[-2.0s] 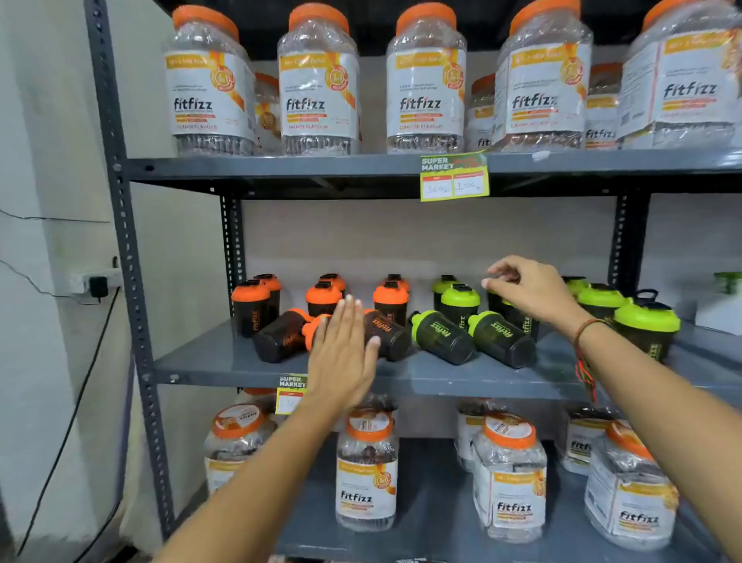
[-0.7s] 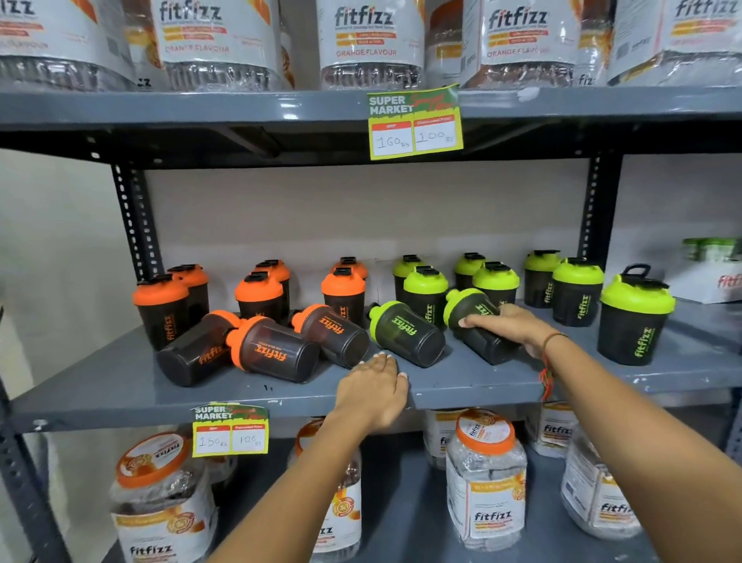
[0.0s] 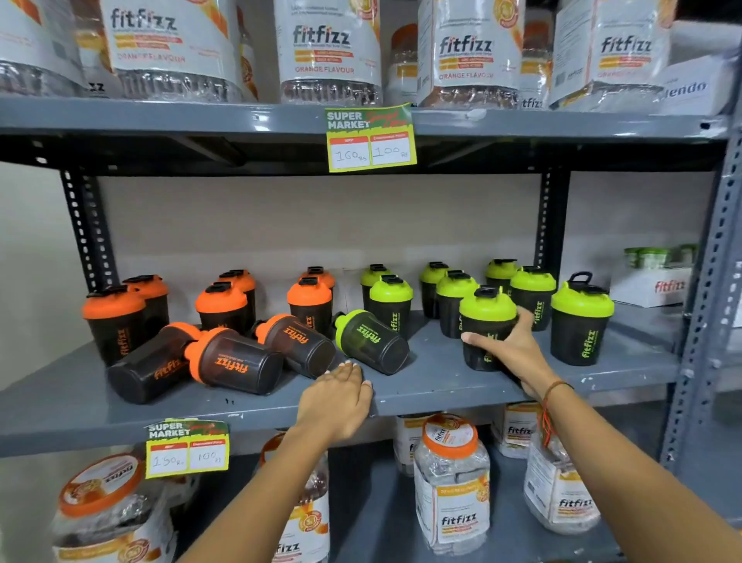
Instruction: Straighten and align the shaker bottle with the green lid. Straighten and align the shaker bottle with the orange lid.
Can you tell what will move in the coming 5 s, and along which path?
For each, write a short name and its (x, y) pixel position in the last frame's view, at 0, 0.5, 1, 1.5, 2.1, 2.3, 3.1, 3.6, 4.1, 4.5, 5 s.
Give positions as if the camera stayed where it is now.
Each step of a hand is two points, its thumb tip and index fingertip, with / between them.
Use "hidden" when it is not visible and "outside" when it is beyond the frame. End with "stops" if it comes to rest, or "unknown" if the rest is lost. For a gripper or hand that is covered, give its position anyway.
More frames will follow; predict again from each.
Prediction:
black shaker bottle with green lid: (371, 341) (371, 341) (371, 341) (406, 301) (413, 333) stops
black shaker bottle with orange lid: (297, 345) (297, 345) (297, 345) (297, 345) (297, 345) (297, 345) (297, 345) (283, 346) (285, 316) (280, 341) (133, 363)
left hand: (367, 380)/(357, 361) (367, 379)/(355, 362) (366, 380)/(355, 362) (367, 379)/(357, 361) (367, 380)/(357, 363) (366, 381)/(355, 370) (45, 390)/(51, 384) (84, 394)/(87, 373) stops
right hand: (462, 334)/(506, 307) (361, 302)/(376, 292) (344, 338)/(375, 340) (388, 301)/(401, 294) (398, 338)/(426, 304) (408, 321)/(439, 287) (262, 313)/(281, 294) (255, 345)/(289, 350) (277, 303)/(312, 295) (286, 342)/(322, 325) (185, 299)/(214, 268)

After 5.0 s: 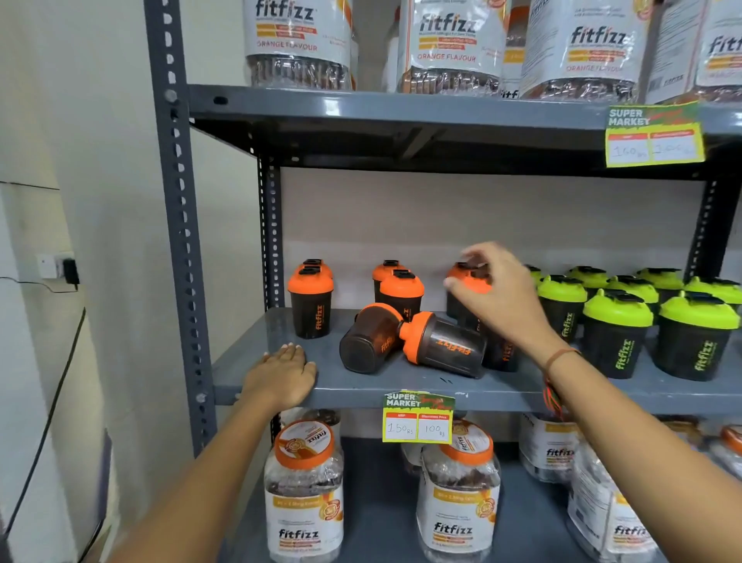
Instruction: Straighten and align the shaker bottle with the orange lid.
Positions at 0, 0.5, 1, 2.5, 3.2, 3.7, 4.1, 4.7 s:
black shaker bottle with orange lid: (444, 345) (440, 344) (441, 324) (433, 330) (433, 330) (433, 330) (442, 333) (409, 333)
black shaker bottle with orange lid: (371, 338) (371, 338) (371, 338) (347, 339) (322, 330) (321, 329) (321, 329) (311, 330)
left hand: (311, 361)/(299, 344) (311, 360)/(301, 342) (312, 360)/(301, 344) (309, 362)/(301, 345) (292, 373)/(280, 353) (324, 361)/(297, 349) (346, 360)/(305, 336) (331, 367)/(309, 342)
right hand: (446, 280)/(461, 253) (413, 362)/(429, 323) (414, 308)/(463, 286) (370, 358)/(335, 322) (332, 334)/(311, 333) (389, 295)/(398, 245) (419, 358)/(475, 316) (392, 364)/(418, 323)

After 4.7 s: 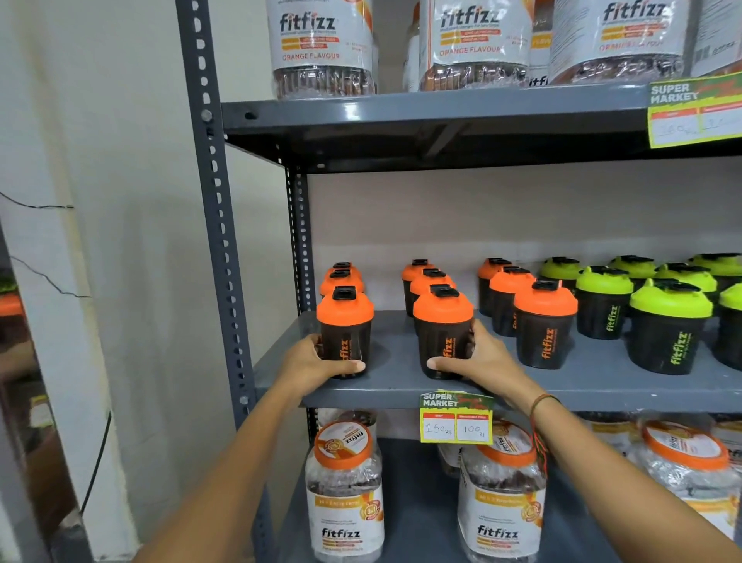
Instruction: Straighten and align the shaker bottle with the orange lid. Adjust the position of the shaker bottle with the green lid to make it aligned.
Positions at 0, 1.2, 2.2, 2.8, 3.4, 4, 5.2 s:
black shaker bottle with orange lid: (545, 325) (545, 325) (557, 332) stops
black shaker bottle with orange lid: (443, 332) (454, 332) stops
left hand: (366, 368)/(343, 344) (468, 360)/(415, 304) (494, 361)/(448, 342) (473, 318)/(415, 302) (441, 297)/(410, 285) (433, 300)/(417, 292) (710, 308)/(643, 269)
right hand: (427, 364)/(451, 322) (541, 324)/(588, 309) (559, 364)/(550, 329) (588, 311)/(568, 293) (511, 289)/(518, 273) (512, 297)/(521, 271) outside

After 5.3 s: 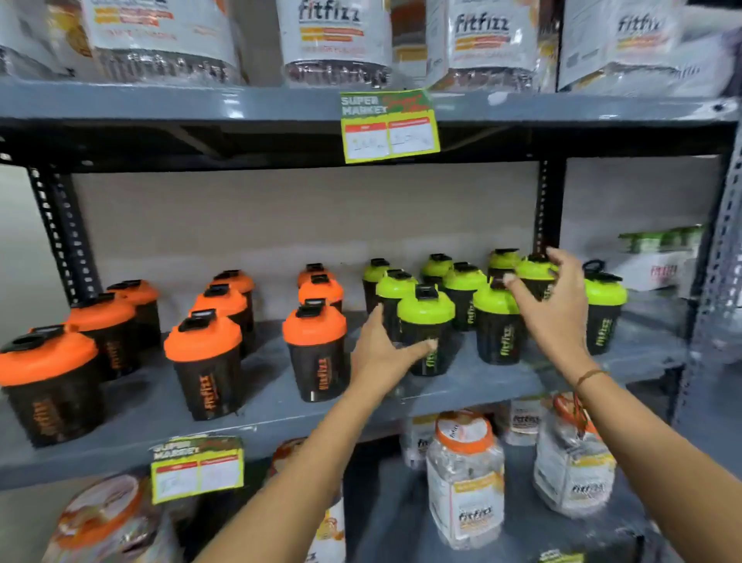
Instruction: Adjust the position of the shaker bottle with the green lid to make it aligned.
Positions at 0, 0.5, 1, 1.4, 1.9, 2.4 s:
left hand: (439, 345)/(388, 304) (455, 360)/(413, 341) (455, 362)/(417, 346) (456, 361)/(414, 344) (456, 360)/(414, 346) (462, 368)/(393, 339)
right hand: (507, 278)/(542, 257) (492, 351)/(513, 310) (509, 359)/(506, 303) (511, 357)/(510, 307) (509, 360)/(511, 302) (529, 345)/(522, 294)

